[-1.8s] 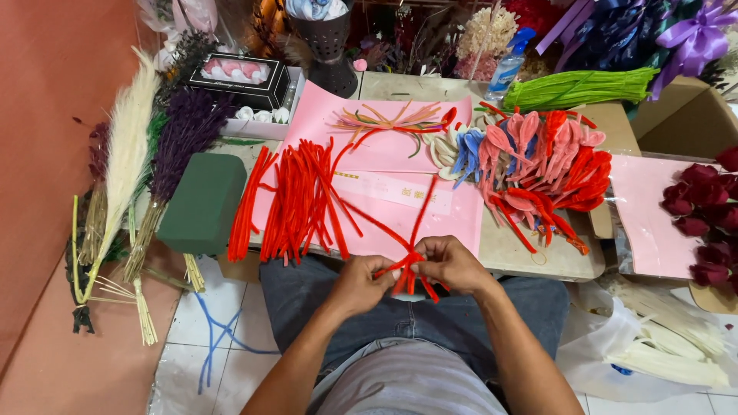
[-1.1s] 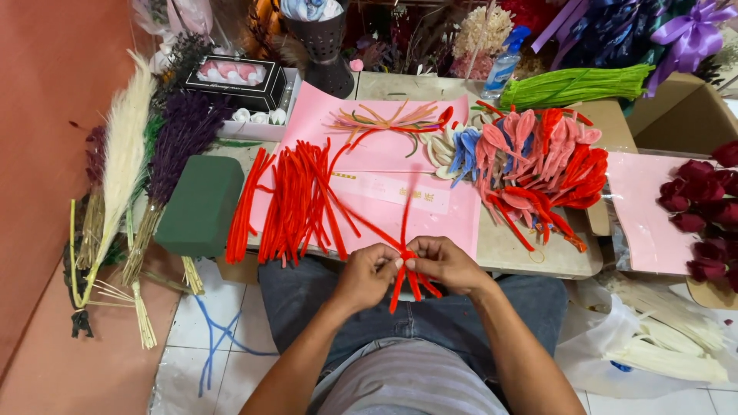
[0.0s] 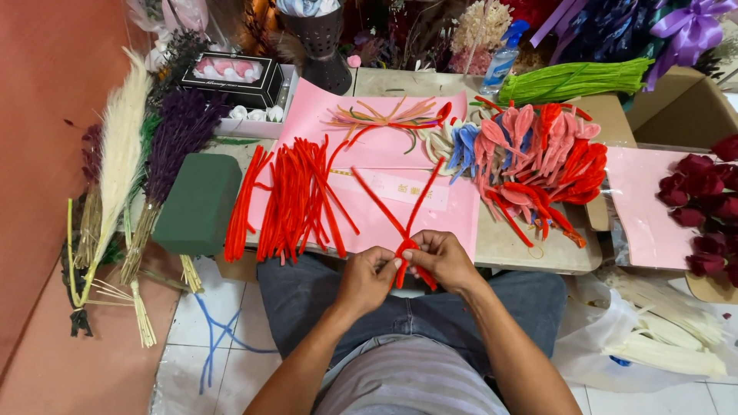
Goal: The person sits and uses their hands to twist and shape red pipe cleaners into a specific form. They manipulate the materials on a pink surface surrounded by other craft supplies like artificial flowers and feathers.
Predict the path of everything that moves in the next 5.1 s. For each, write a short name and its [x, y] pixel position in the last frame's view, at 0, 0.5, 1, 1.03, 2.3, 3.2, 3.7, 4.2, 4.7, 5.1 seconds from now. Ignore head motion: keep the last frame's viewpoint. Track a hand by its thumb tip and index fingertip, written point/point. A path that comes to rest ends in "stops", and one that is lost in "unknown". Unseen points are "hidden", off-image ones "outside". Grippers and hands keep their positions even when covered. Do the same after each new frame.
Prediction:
left hand: [397, 265]/[397, 262] [401, 266]/[400, 263] [402, 268]/[402, 277] [403, 268]/[403, 279] [405, 268]/[407, 272] [417, 284]/[411, 296] [403, 273]/[404, 282] [408, 277]/[414, 281] stops
right hand: [405, 255]/[407, 253] [404, 252]/[407, 248] [409, 240]/[411, 250] [410, 240]/[412, 249] [410, 244]/[413, 249] [422, 237]/[425, 254] [425, 260]/[419, 258] [418, 262]/[422, 259] [417, 265]/[422, 258] [412, 263]/[419, 259]

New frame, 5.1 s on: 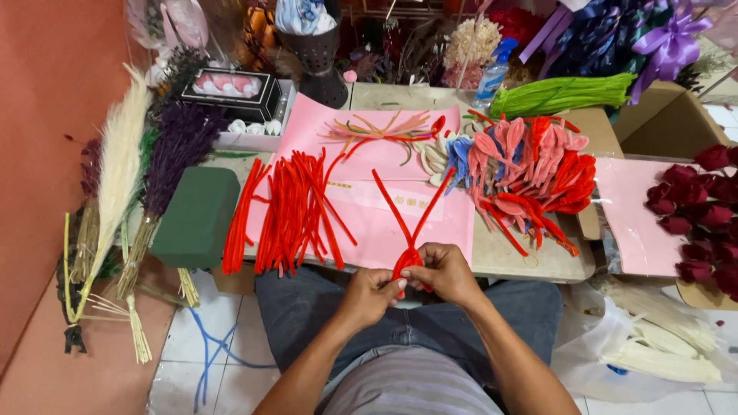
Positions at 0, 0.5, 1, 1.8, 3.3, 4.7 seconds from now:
left hand: [403, 282]/[405, 286] [405, 283]/[412, 287] [401, 288]/[402, 298] [397, 287]/[402, 295] [394, 270]/[397, 284] [404, 271]/[404, 289]
right hand: [405, 272]/[412, 268] [421, 243]/[419, 262] [411, 263]/[410, 264] [403, 270]/[404, 265] [412, 263]/[411, 257] [413, 258]/[411, 255]

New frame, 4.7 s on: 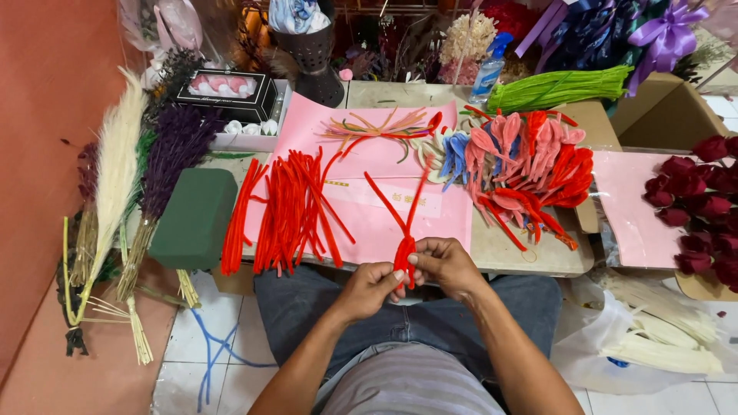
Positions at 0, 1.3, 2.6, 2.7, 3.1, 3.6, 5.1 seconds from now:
red pipe cleaner petal: [405, 255] [404, 263] [408, 271] [407, 270] [403, 263] [404, 258] [400, 229]
left hand: [402, 272]/[402, 290] [400, 282]/[394, 299] [400, 288]/[383, 300] [399, 288]/[386, 301] [405, 282]/[396, 304] [406, 275]/[405, 297] [407, 246]/[410, 263]
right hand: [410, 259]/[409, 256] [401, 261]/[403, 265] [408, 252]/[422, 235] [414, 257]/[423, 250] [412, 247]/[405, 242] [420, 246]/[410, 245] [411, 251]/[412, 243]

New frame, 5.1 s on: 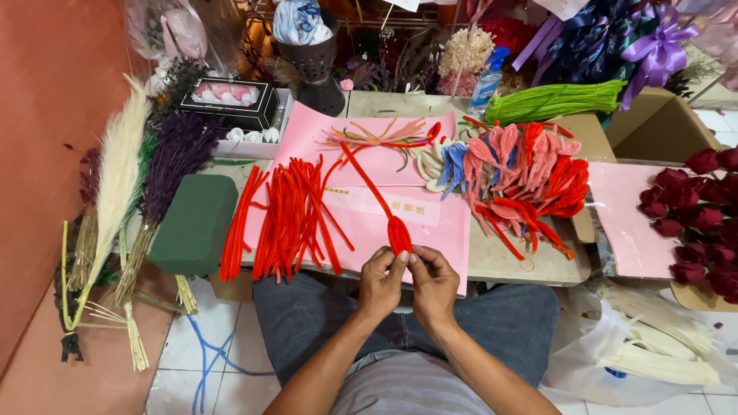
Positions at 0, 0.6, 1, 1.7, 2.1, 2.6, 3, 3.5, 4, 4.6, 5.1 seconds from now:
red pipe cleaner petal: [399, 236] [391, 235] [390, 238] [393, 244] [396, 250] [399, 246] [401, 252] [397, 250] [389, 261] [386, 266] [383, 266]
left hand: [406, 253]/[409, 269] [399, 248]/[409, 257] [396, 254]/[406, 258] [399, 244]/[409, 256] [400, 268]/[410, 247] [402, 268]/[416, 268] [402, 269]/[413, 277] [401, 266]/[407, 272] [385, 241]/[386, 262] [383, 244]/[381, 263] [379, 242]/[383, 256]
right hand: [410, 258]/[411, 250] [400, 264]/[397, 254] [408, 256]/[396, 261] [404, 266]/[403, 274] [407, 269]/[401, 278] [409, 274]/[403, 273] [407, 280]/[402, 283] [402, 276]/[398, 289] [395, 280]/[389, 294] [390, 286]/[385, 301] [390, 287]/[384, 300]

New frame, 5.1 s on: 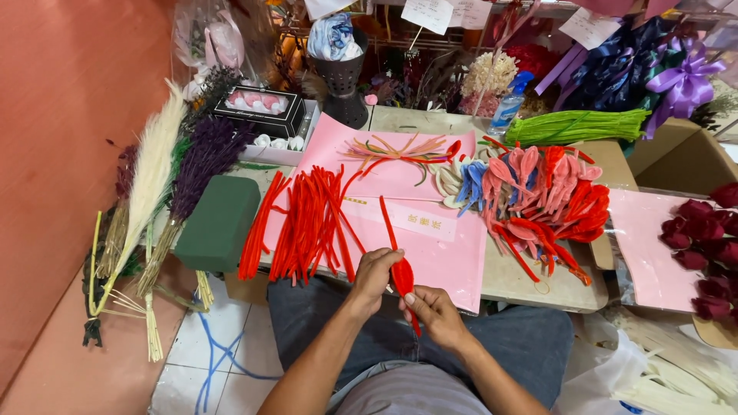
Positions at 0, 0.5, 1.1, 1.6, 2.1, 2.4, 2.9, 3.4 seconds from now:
red pipe cleaner petal: [401, 276] [405, 271] [410, 271] [415, 263] [422, 256] [424, 255] [419, 258] [414, 260]
left hand: [398, 252]/[401, 266] [394, 246]/[394, 233] [397, 261]/[399, 256] [400, 263]/[405, 253] [416, 278]/[421, 260] [418, 284]/[421, 261] [413, 285]/[419, 273] [412, 286]/[418, 276]
right hand: [406, 297]/[400, 310] [412, 294]/[407, 307] [416, 291]/[410, 305] [421, 285]/[413, 298] [425, 277]/[416, 288] [428, 276]/[418, 284] [425, 279]/[417, 294] [420, 280]/[415, 296]

